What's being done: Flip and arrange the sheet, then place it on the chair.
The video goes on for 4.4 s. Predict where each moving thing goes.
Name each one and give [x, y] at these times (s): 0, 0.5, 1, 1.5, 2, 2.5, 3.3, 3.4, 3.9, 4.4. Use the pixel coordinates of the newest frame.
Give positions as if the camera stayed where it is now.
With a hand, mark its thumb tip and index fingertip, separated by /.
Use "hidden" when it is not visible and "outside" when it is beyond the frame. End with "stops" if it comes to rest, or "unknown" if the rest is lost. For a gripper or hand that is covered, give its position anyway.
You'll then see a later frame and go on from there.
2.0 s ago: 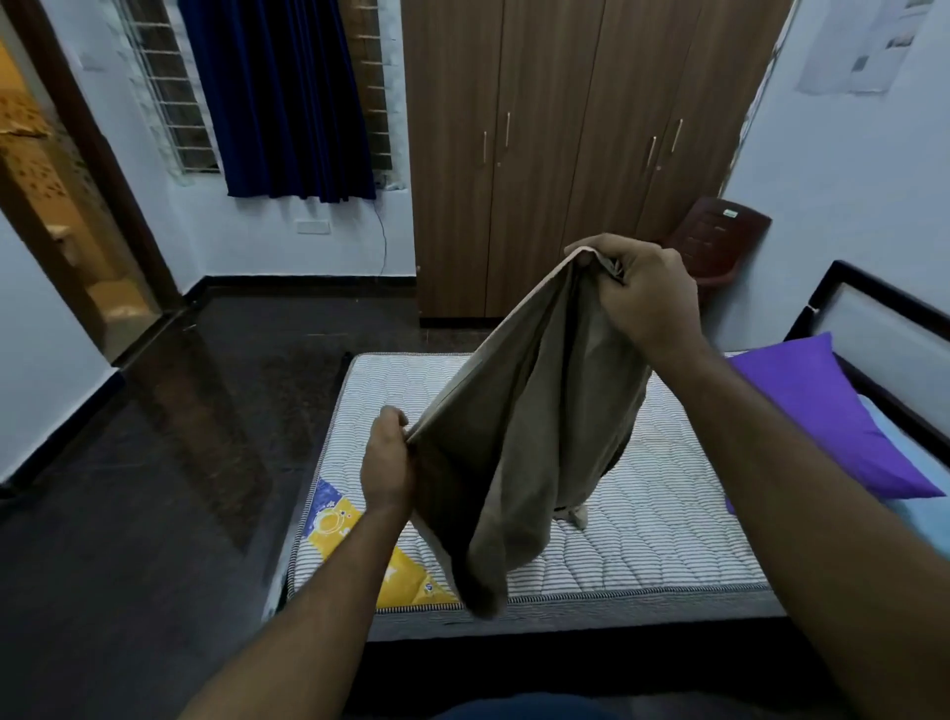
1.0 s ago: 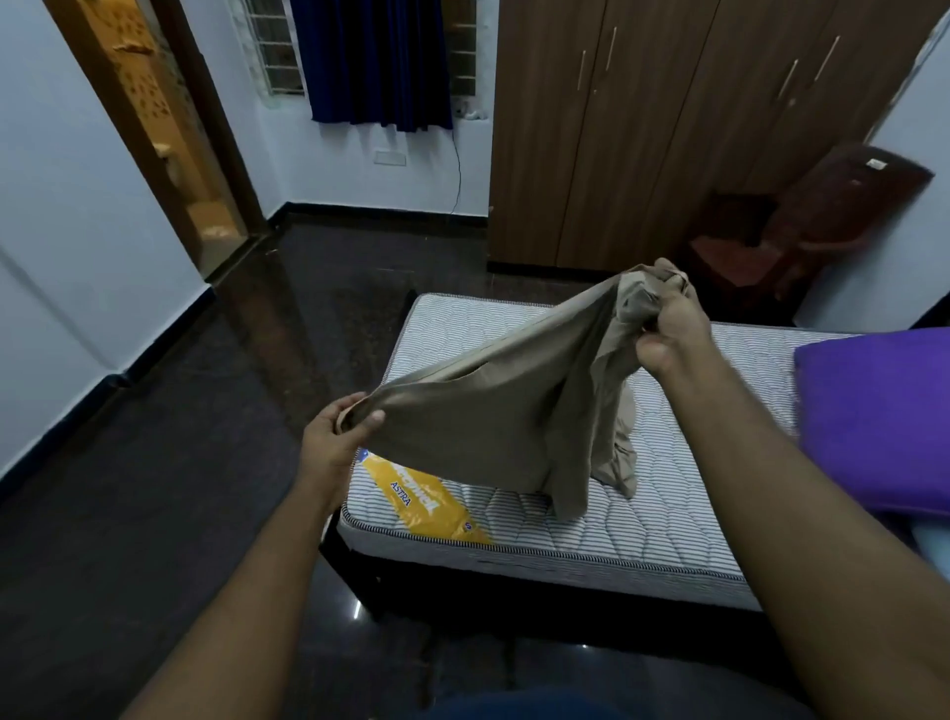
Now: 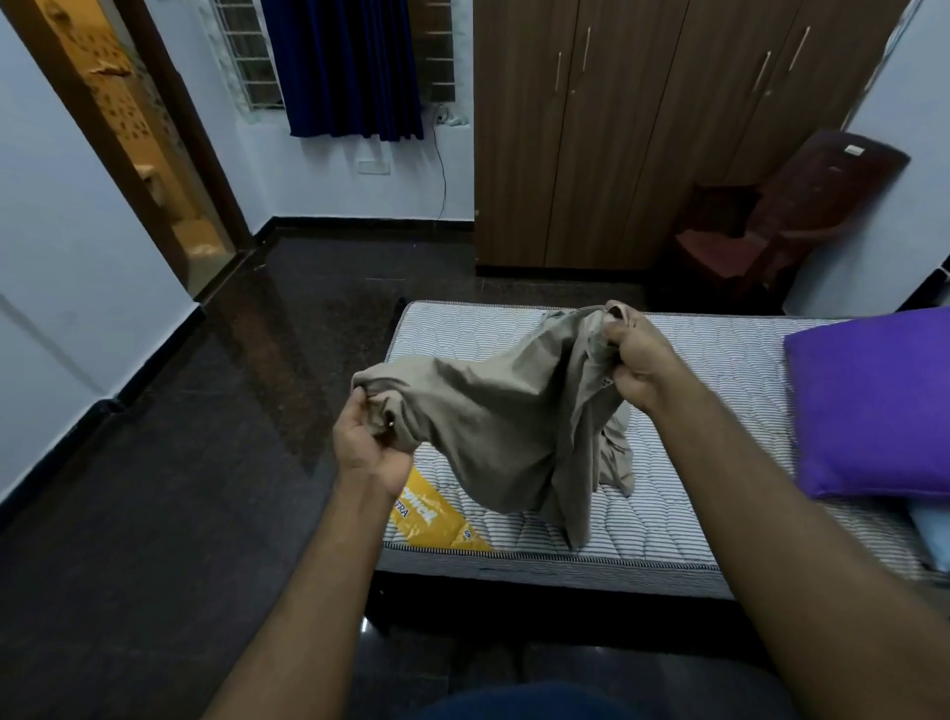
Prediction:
beige bed sheet: [527, 416] [565, 417] [615, 426] [610, 428] [560, 445] [532, 478] [473, 513] [468, 509] [492, 466] [516, 520]
left hand: [369, 387]/[389, 383] [478, 396]/[491, 408] [561, 497]/[539, 496] [440, 381]/[448, 394] [411, 356]/[440, 338] [346, 502]/[360, 497] [287, 488]/[304, 466] [291, 489]/[301, 468] [345, 451]/[345, 451] [307, 428]/[332, 400]
right hand: [599, 334]/[597, 307] [659, 302]/[641, 323] [752, 309]/[718, 323] [765, 329]/[738, 352] [636, 585]/[643, 561] [640, 597]/[624, 583] [395, 494]/[415, 510] [376, 453]/[398, 493] [341, 500]/[355, 476] [432, 457]/[422, 452]

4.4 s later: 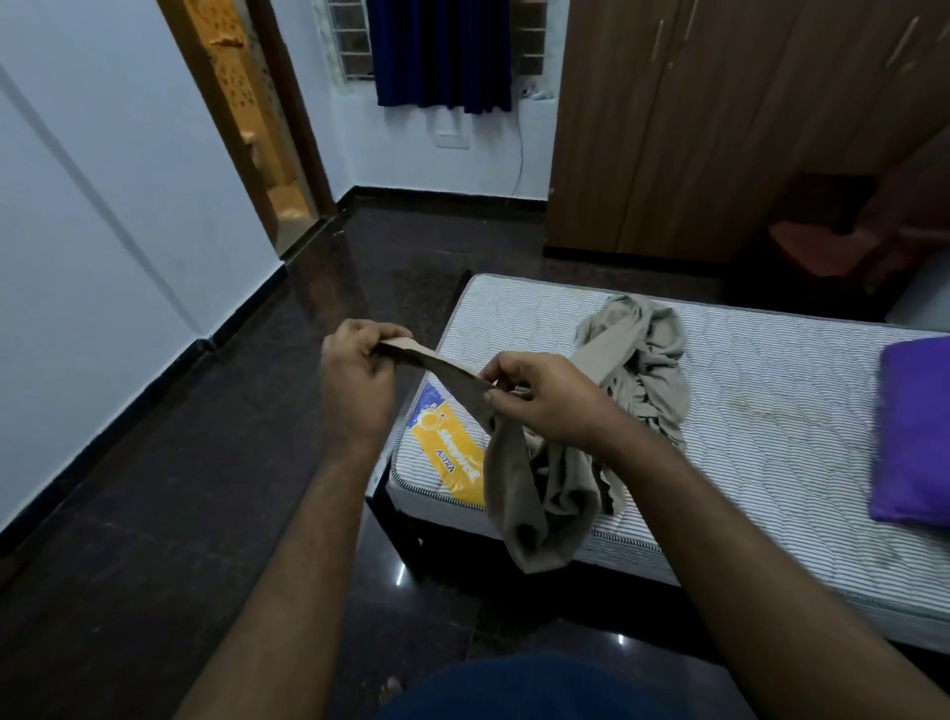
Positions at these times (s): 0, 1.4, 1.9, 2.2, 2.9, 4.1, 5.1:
beige bed sheet: [561, 463] [629, 470] [609, 443] [599, 449] [609, 441] [593, 443] [587, 444]
left hand: [382, 357]/[406, 333] [638, 360]/[618, 368] [606, 344]/[621, 346] [596, 343]/[613, 344] [605, 344]/[624, 344] [596, 305]/[603, 334] [631, 310]/[620, 263]
right hand: [490, 395]/[481, 388] [751, 259]/[652, 248] [695, 263]/[621, 285] [621, 315]/[599, 294] [636, 318]/[635, 313] [599, 360]/[593, 375] [612, 314]/[599, 315]

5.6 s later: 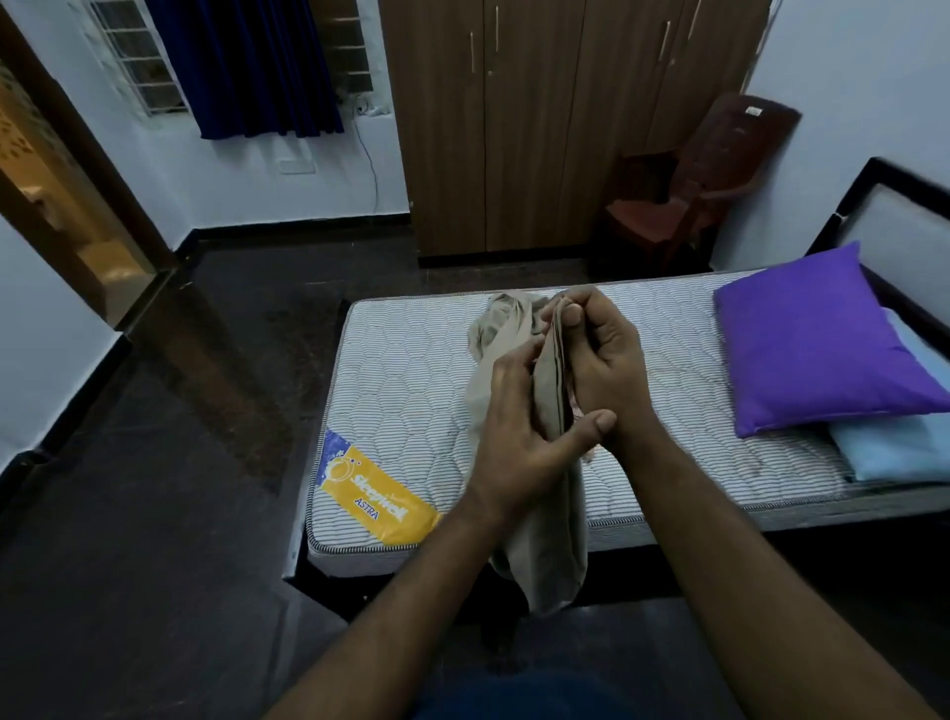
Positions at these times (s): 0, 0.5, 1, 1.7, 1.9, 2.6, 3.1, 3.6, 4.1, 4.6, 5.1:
beige bed sheet: [549, 505] [561, 481] [457, 396] [462, 421] [459, 424] [443, 460] [460, 468] [448, 466] [494, 458] [438, 498] [360, 564]
left hand: [607, 410]/[552, 339] [556, 369]/[536, 341] [357, 403]/[366, 385] [320, 419]/[330, 439] [301, 429]/[312, 435] [241, 543]/[274, 521] [266, 556]/[282, 528] [227, 557]/[262, 527] [364, 541]/[371, 526] [375, 533]/[375, 557] outside/[245, 714]
right hand: [564, 305]/[546, 319] [521, 317]/[527, 310] [505, 242]/[500, 257] [540, 250]/[533, 267] [526, 268]/[524, 283] [492, 338]/[494, 358] [471, 363]/[467, 379] [493, 355]/[493, 379] [551, 386]/[538, 403] [534, 653]/[542, 614] outside

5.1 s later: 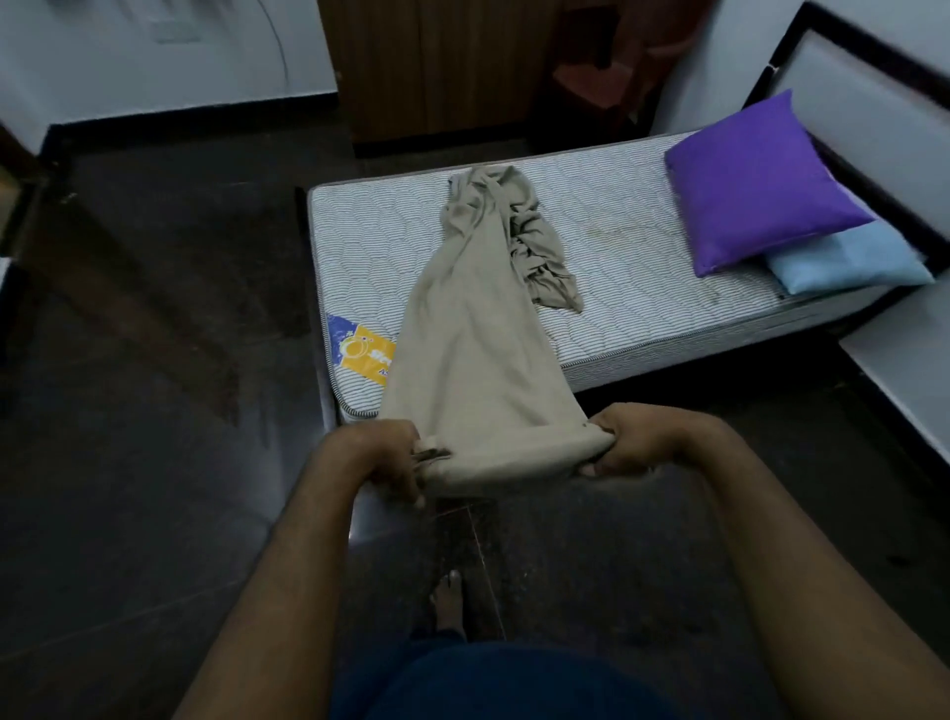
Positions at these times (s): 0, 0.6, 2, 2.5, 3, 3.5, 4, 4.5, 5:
beige bed sheet: [482, 349] [531, 423] [499, 180] [504, 130] [485, 149] [507, 166] [532, 150] [530, 114] [511, 145]
left hand: [423, 507]/[411, 476] [441, 451]/[443, 426] [523, 116]/[525, 124] [511, 55]/[506, 89] [494, 122]/[493, 128] [503, 199]/[500, 207] [487, 161]/[489, 184] [512, 148]/[515, 158] [483, 15]/[537, 53]
right hand: [587, 478]/[594, 463] [609, 429]/[590, 424] [512, 128]/[501, 101] [504, 55]/[511, 62] [480, 92]/[483, 103] [555, 45]/[552, 45] outside/[649, 11] outside [562, 139]/[565, 174]

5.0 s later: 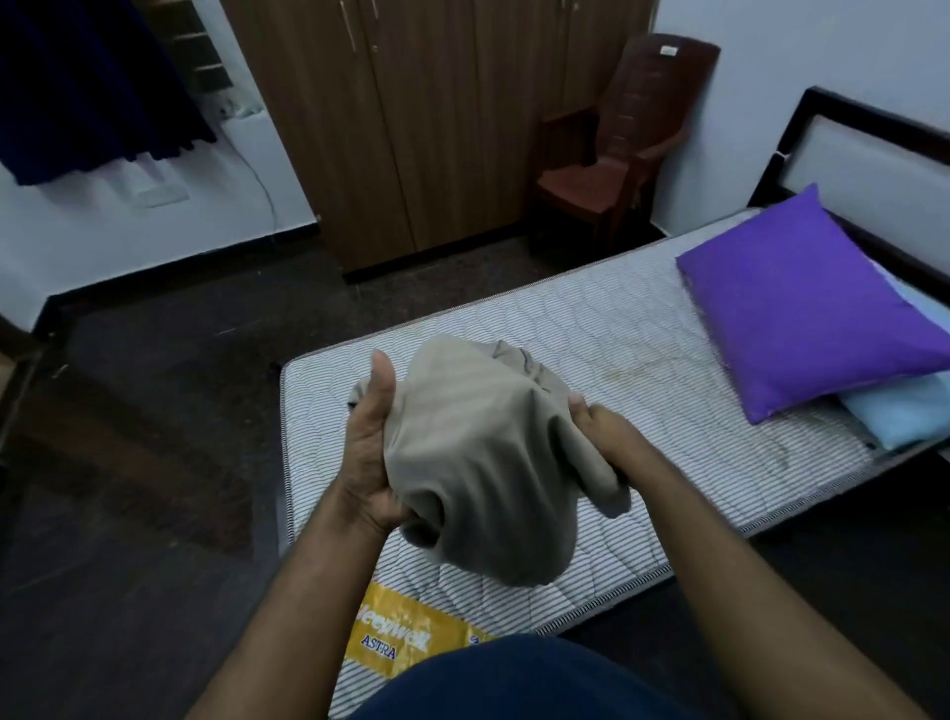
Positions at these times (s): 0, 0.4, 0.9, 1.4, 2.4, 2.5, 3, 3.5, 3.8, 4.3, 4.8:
beige bed sheet: [487, 453] [467, 411] [465, 392] [489, 406] [477, 427] [465, 416] [453, 398] [478, 405] [502, 435] [539, 482] [622, 611]
left hand: [410, 352]/[505, 372] [332, 285]/[461, 312] [330, 285]/[344, 305] [429, 449]/[435, 410] [412, 347]/[433, 333] [394, 323]/[411, 304] [406, 359]/[413, 319] [352, 345]/[404, 365] [470, 463]/[451, 439] [526, 664]/[483, 621] [610, 690]/[590, 679]
right hand: [562, 396]/[571, 419] [616, 360]/[523, 383] [588, 322]/[575, 311] [593, 279]/[558, 293] [556, 390]/[557, 367] [561, 390]/[558, 383] [532, 379]/[532, 356] [555, 303]/[549, 299] [540, 397]/[552, 352] [577, 537]/[577, 540] outside/[749, 700]

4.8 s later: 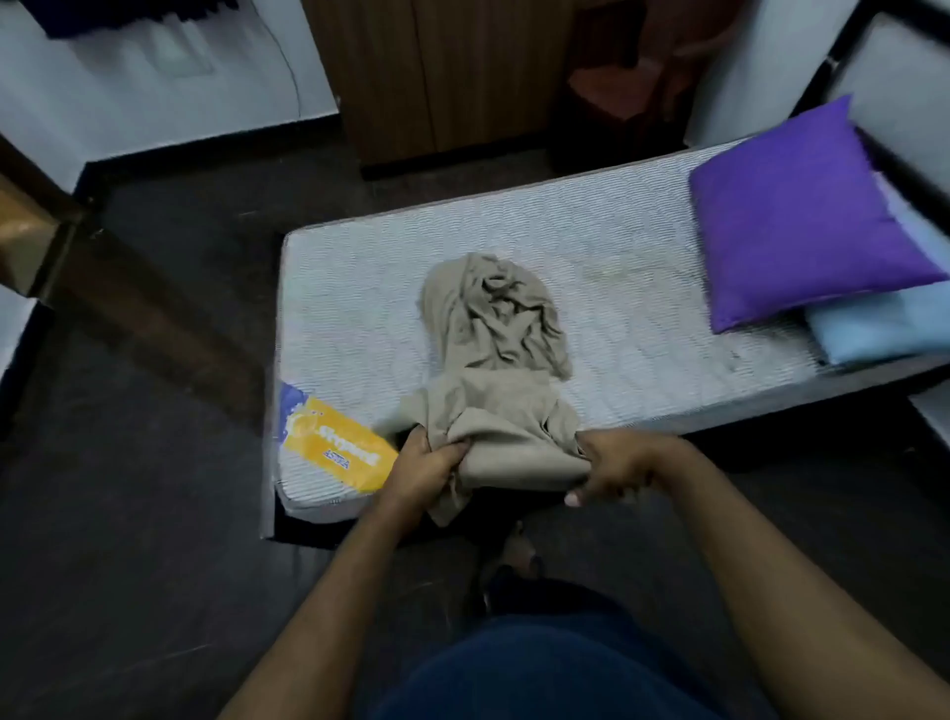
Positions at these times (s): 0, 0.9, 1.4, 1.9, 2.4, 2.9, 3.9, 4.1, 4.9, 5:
beige bed sheet: [497, 389] outside outside outside hidden hidden hidden hidden outside outside
left hand: [473, 438]/[458, 428] outside outside unknown
right hand: [573, 504]/[586, 468] outside outside outside unknown

